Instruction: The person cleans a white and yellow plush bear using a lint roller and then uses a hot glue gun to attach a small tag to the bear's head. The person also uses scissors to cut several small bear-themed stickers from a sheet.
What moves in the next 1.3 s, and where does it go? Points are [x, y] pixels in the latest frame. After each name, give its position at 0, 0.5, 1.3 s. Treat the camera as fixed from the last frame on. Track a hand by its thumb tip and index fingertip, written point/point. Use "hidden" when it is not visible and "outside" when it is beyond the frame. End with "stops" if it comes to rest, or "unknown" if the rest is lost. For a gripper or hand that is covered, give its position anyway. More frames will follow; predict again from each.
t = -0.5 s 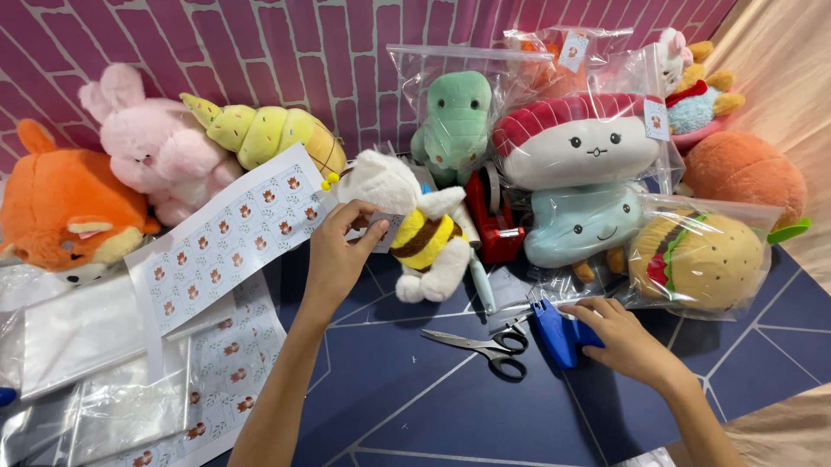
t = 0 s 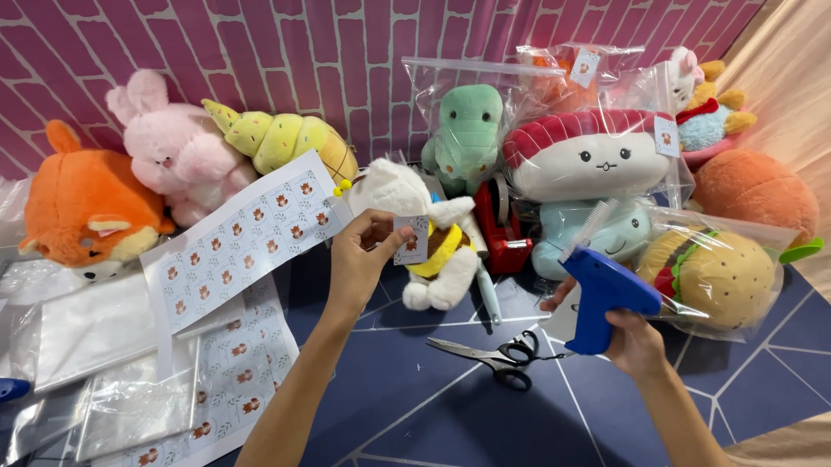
blue tagging gun: [601, 296] [507, 275] [498, 284]
small bear-print paper tag: [412, 240] [428, 252] hidden
left hand: [410, 229]/[402, 224] [434, 243]/[422, 238] [447, 266]/[448, 259]
right hand: [611, 313]/[568, 279] [470, 285]/[464, 292] [465, 293]/[460, 284]

